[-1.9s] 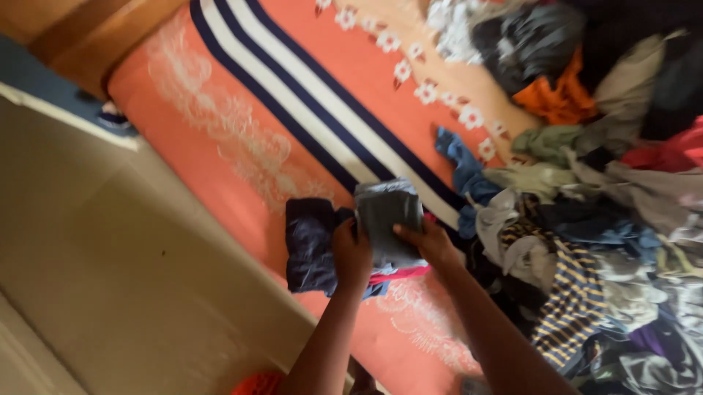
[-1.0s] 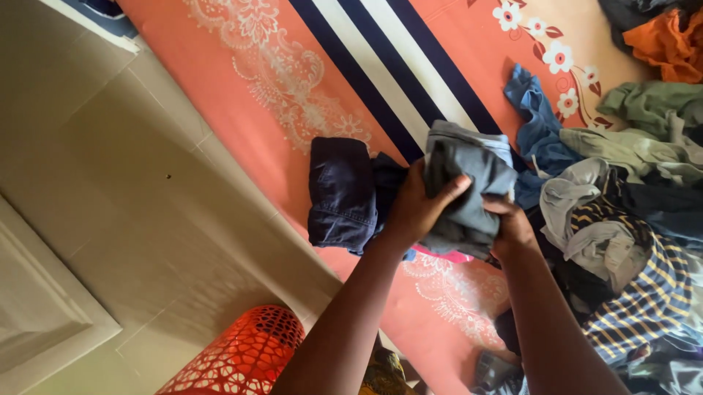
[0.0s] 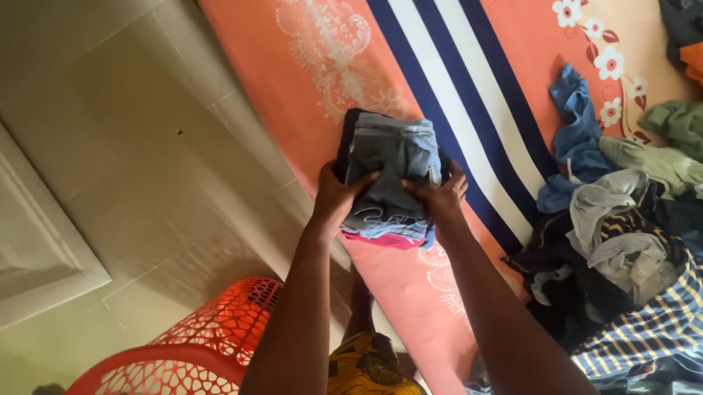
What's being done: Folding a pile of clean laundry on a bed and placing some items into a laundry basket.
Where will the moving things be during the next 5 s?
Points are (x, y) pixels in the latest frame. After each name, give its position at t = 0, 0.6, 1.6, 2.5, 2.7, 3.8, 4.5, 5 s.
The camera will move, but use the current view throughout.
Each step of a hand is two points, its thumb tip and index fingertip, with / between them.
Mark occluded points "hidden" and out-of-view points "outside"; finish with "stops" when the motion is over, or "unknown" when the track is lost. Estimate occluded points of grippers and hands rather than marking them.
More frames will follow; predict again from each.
stack of folded clothes with grey top: (392, 179) (396, 296) outside (250, 318) (253, 309) (252, 302) (231, 346) (231, 346)
folded navy garment: (349, 137) (332, 268) outside (205, 328) (208, 324) (219, 331) outside hidden
left hand: (375, 173)/(356, 162) (378, 314)/(356, 269) outside (233, 332)/(222, 320) (241, 323)/(221, 323) (258, 315)/(241, 300) outside outside
right hand: (406, 187)/(451, 162) (420, 302)/(409, 266) outside (263, 314)/(259, 298) (265, 309)/(263, 290) (261, 310)/(257, 290) outside/(213, 387) outside

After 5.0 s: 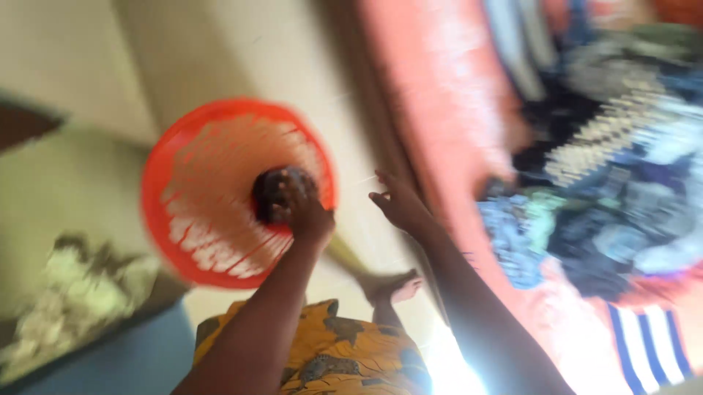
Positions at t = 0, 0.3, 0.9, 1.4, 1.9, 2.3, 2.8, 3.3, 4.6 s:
navy and yellow striped pants: (604, 132) (604, 132) (604, 132) (604, 132) (609, 125) (607, 120) (582, 122) (646, 87) outside
white garment: hidden (654, 126) (654, 126) (654, 126) (654, 126) (654, 126) (654, 126) (654, 126) outside
left hand: (336, 208)/(302, 173) (480, 184)/(459, 134) outside (700, 196)/outside (662, 99)/(679, 53) (648, 91)/(662, 59) (621, 105)/(626, 85) (698, 41)/(683, 78) outside
right hand: (373, 196)/(380, 171) (527, 221)/(534, 202) (701, 271)/(698, 257) outside outside outside (612, 106)/(633, 128) outside outside

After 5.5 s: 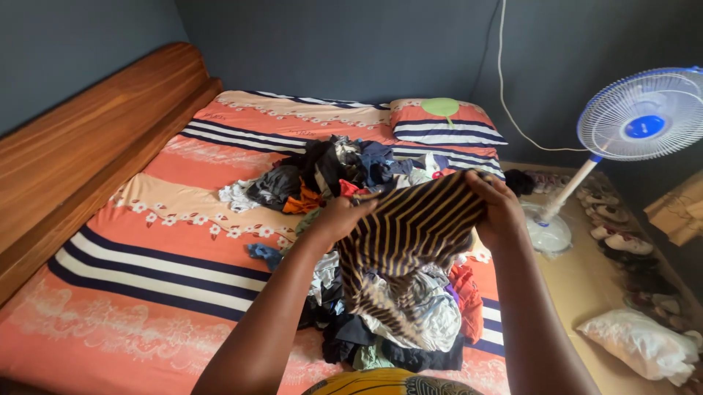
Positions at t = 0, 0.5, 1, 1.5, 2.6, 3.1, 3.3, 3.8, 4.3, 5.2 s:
navy and yellow striped pants: (404, 236) (427, 271) (412, 249) (403, 225) (424, 221) (429, 175) (432, 137) (391, 244) (396, 289) (397, 244)
left hand: (375, 205)/(355, 223) (438, 238)/(442, 217) (428, 192)/(422, 170) (398, 160)/(397, 154) (351, 180)/(334, 168) (340, 87)/(318, 82) unknown
right hand: (471, 180)/(465, 177) (436, 219)/(430, 203) (466, 204)/(462, 200) (482, 191)/(480, 183) (512, 168)/(513, 169) (560, 104)/(581, 95) (615, 91)/(632, 81) (481, 183)/(470, 177) (440, 246)/(445, 249) (465, 203)/(479, 185)

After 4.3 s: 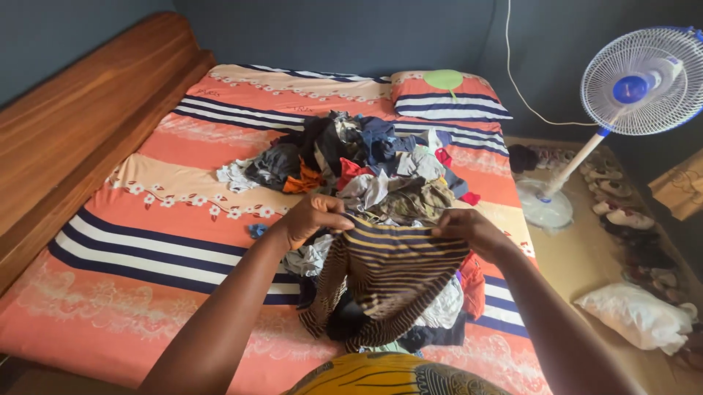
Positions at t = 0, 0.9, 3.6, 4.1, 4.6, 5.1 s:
navy and yellow striped pants: (393, 274) (394, 230) (463, 193) (387, 273) (416, 225) (382, 229)
left hand: (347, 224)/(333, 225) (357, 179)/(346, 160) (423, 266)/(433, 249) (406, 248)/(417, 237) (364, 193)/(363, 189) (323, 225)/(376, 214)
right hand: (439, 229)/(443, 232) (466, 187)/(481, 168) (513, 42)/(522, 39) (409, 257)/(397, 240) (418, 187)/(411, 196) (406, 195)/(390, 200)

